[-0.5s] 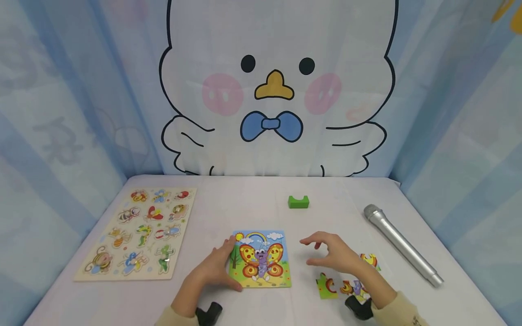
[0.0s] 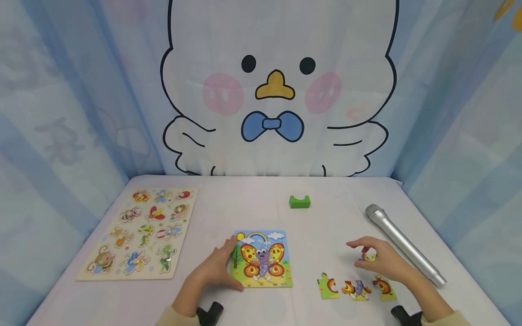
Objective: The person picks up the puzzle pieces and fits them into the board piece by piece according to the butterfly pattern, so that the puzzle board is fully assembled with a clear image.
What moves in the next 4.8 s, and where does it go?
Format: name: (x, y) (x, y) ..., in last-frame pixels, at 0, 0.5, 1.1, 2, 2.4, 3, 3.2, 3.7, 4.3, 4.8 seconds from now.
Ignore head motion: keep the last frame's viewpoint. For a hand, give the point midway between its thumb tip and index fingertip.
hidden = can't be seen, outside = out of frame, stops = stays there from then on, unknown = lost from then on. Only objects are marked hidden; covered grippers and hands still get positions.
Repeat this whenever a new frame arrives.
butterfly face and upper wing puzzle piece: (369, 256) (369, 256) (362, 257) (305, 255) (285, 254) (273, 255) stops
right hand: (349, 252) (370, 259) (364, 258) (307, 255) (288, 255) (276, 258) (276, 259) (277, 260) (264, 263) (271, 262)

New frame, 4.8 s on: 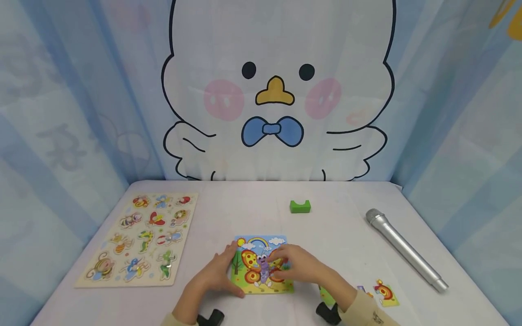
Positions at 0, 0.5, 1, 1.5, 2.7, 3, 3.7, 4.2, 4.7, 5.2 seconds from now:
green corner puzzle piece: (326, 295) (326, 295) (329, 292) (316, 289) (250, 277) stops
right hand: (272, 268) (313, 283) (330, 293) (318, 291) (252, 278) (247, 279) (244, 279) (245, 278) (257, 273) (289, 273)

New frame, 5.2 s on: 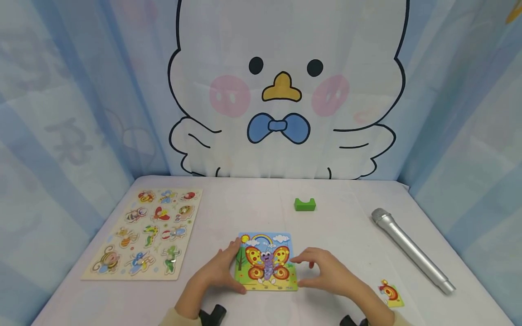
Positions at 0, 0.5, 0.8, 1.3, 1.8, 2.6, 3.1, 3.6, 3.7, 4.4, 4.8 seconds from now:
purple butterfly body puzzle piece: (363, 296) (363, 296) (363, 296) (362, 295) (349, 286) (312, 278) (282, 274) (269, 273) stops
right hand: (294, 271) (338, 277) (356, 287) (362, 294) (346, 287) (309, 279) (284, 276) (269, 274) stops

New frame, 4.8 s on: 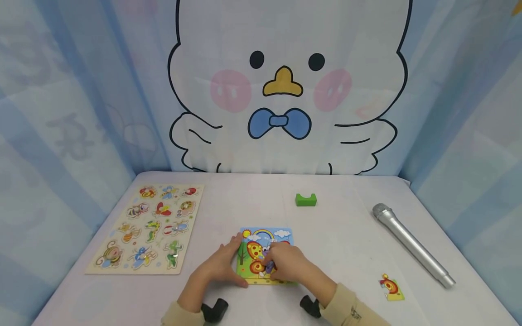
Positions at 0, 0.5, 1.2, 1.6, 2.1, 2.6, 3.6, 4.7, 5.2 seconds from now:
yellow corner puzzle piece with red wing: (391, 288) (391, 288) (391, 288) (391, 288) (391, 288) (391, 288) (392, 288) (327, 268) (296, 268)
right hand: (267, 271) (268, 272) (275, 268) (300, 271) (339, 276) (374, 276) (392, 287) (326, 269) (298, 268)

